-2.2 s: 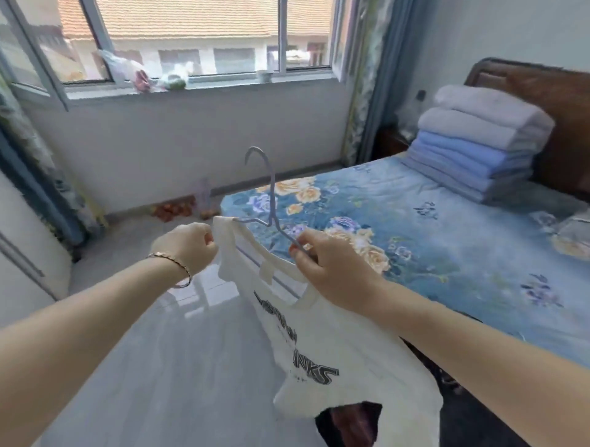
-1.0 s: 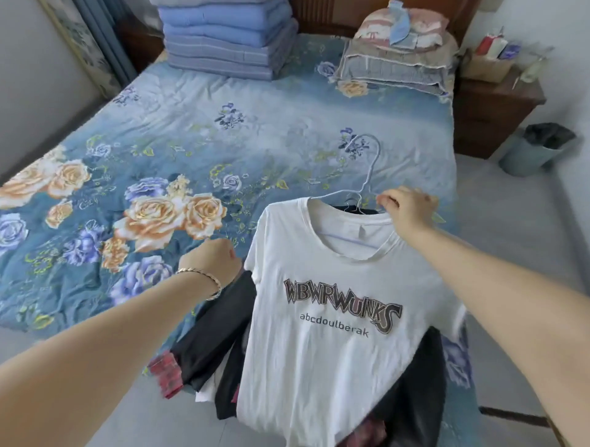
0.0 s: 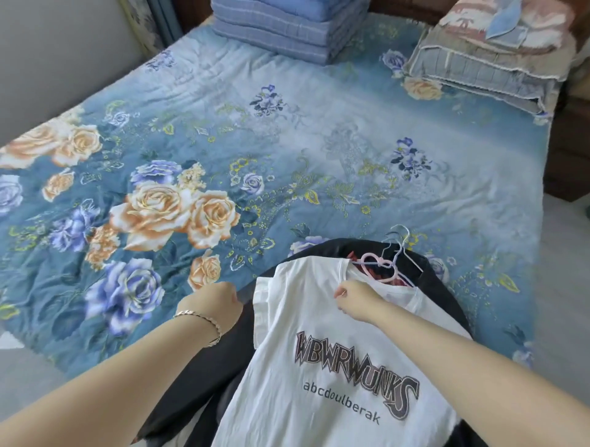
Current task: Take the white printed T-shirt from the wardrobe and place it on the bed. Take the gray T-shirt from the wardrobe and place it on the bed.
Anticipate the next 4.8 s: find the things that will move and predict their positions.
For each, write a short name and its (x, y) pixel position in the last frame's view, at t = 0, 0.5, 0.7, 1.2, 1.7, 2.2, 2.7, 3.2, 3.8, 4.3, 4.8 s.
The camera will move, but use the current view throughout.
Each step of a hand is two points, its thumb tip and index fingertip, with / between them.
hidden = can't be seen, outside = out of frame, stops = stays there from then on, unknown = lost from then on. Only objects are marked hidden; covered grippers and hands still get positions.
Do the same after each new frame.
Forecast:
left hand: (231, 292)/(231, 300) outside unknown
right hand: (339, 296)/(334, 296) outside unknown

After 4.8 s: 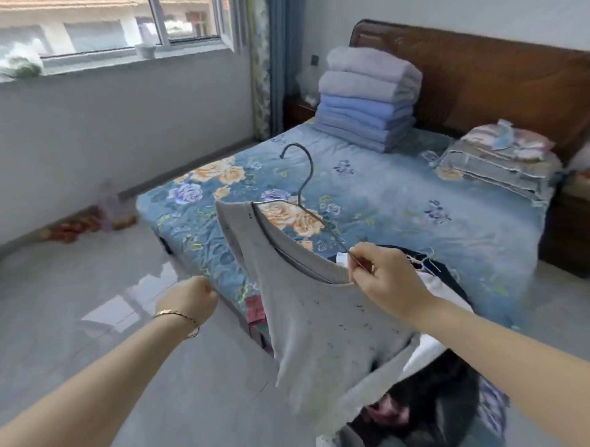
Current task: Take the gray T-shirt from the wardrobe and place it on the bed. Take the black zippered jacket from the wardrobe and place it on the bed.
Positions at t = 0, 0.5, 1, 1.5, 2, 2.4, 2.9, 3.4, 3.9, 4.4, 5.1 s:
gray speckled T-shirt on hanger: (332, 332) (399, 299) (393, 308) (368, 309) stops
left hand: (206, 287)/(207, 293) (315, 258)/(318, 262) (357, 254)/(358, 258) (334, 262)/(338, 266) (204, 300)/(207, 305) unknown
right hand: (351, 263)/(357, 276) (442, 264)/(454, 258) (454, 268)/(450, 270) (408, 273)/(402, 271) (271, 272)/(278, 277) outside unknown

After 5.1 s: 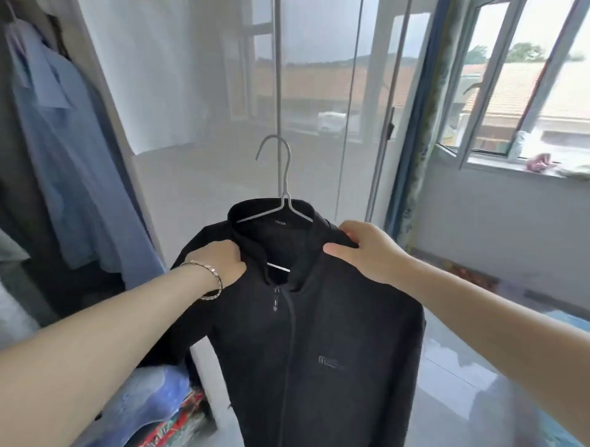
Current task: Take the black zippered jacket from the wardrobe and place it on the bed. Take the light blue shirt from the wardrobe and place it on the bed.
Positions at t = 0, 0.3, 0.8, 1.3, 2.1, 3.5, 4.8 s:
black zippered jacket on hanger: (304, 346) (462, 393) outside outside hidden outside outside
light blue shirt on hanger: (78, 170) hidden hidden hidden hidden hidden (54, 138)
left hand: (237, 260)/(234, 271) (377, 299)/(377, 310) (553, 349)/(556, 360) outside outside (414, 328)/(410, 334) outside
right hand: (321, 244)/(337, 252) (517, 291)/(539, 311) outside unknown

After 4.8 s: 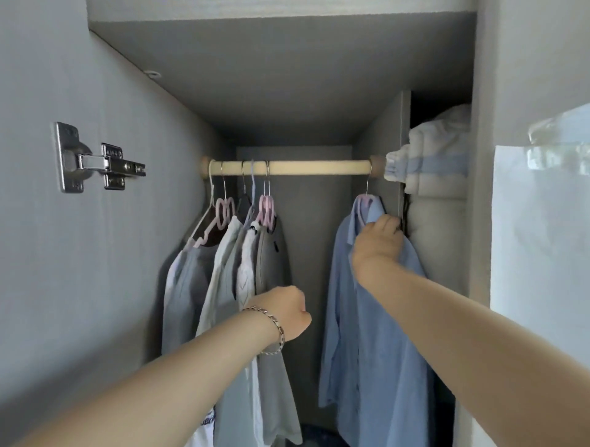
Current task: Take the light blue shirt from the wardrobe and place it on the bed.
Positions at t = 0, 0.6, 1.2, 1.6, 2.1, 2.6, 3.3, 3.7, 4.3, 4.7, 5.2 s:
light blue shirt on hanger: (378, 336) (352, 317) outside outside hidden hidden hidden hidden hidden hidden hidden
left hand: (298, 307)/(298, 316) (297, 308)/(296, 317) (298, 426)/outside outside unknown
right hand: (371, 235)/(383, 221) (354, 224)/(357, 240) (408, 391)/(418, 426) unknown

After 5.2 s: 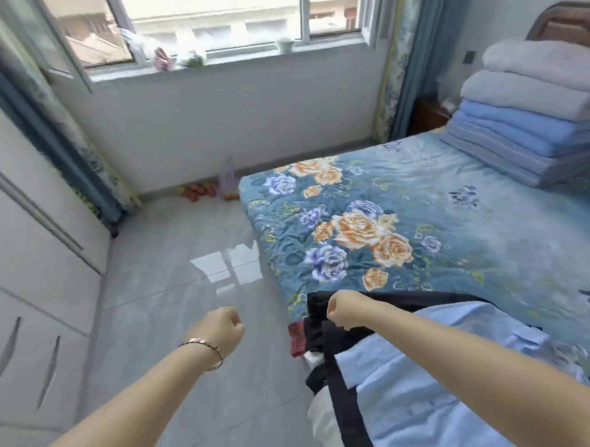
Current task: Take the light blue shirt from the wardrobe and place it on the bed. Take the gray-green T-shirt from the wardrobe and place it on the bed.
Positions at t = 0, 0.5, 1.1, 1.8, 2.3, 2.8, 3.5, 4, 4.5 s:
gray-green T-shirt on hanger: hidden hidden hidden hidden hidden hidden (41, 395) (221, 344) (426, 417)
left hand: (233, 324)/(238, 332) outside unknown
right hand: (334, 315)/(334, 327) outside unknown

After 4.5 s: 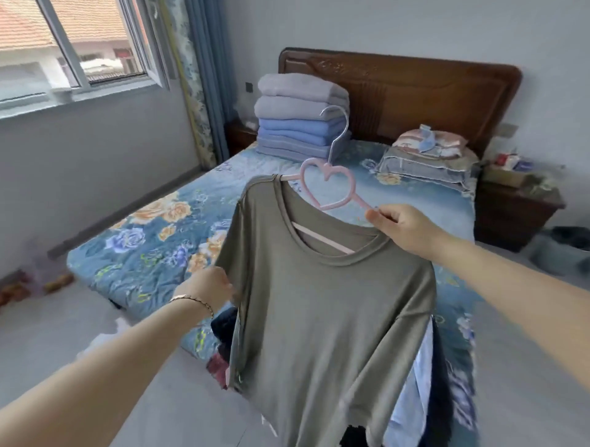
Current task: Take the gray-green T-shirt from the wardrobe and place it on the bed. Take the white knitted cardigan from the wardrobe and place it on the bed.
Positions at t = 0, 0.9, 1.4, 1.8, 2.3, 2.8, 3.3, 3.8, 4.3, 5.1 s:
gray-green T-shirt on hanger: (323, 318) (326, 359) stops
left hand: (221, 284)/(226, 292) (301, 262)/(307, 265) (261, 293)/(267, 298) outside unknown
right hand: (362, 212)/(386, 229) (400, 235)/(405, 230) (314, 271)/(311, 278) (115, 403)/(116, 413) unknown

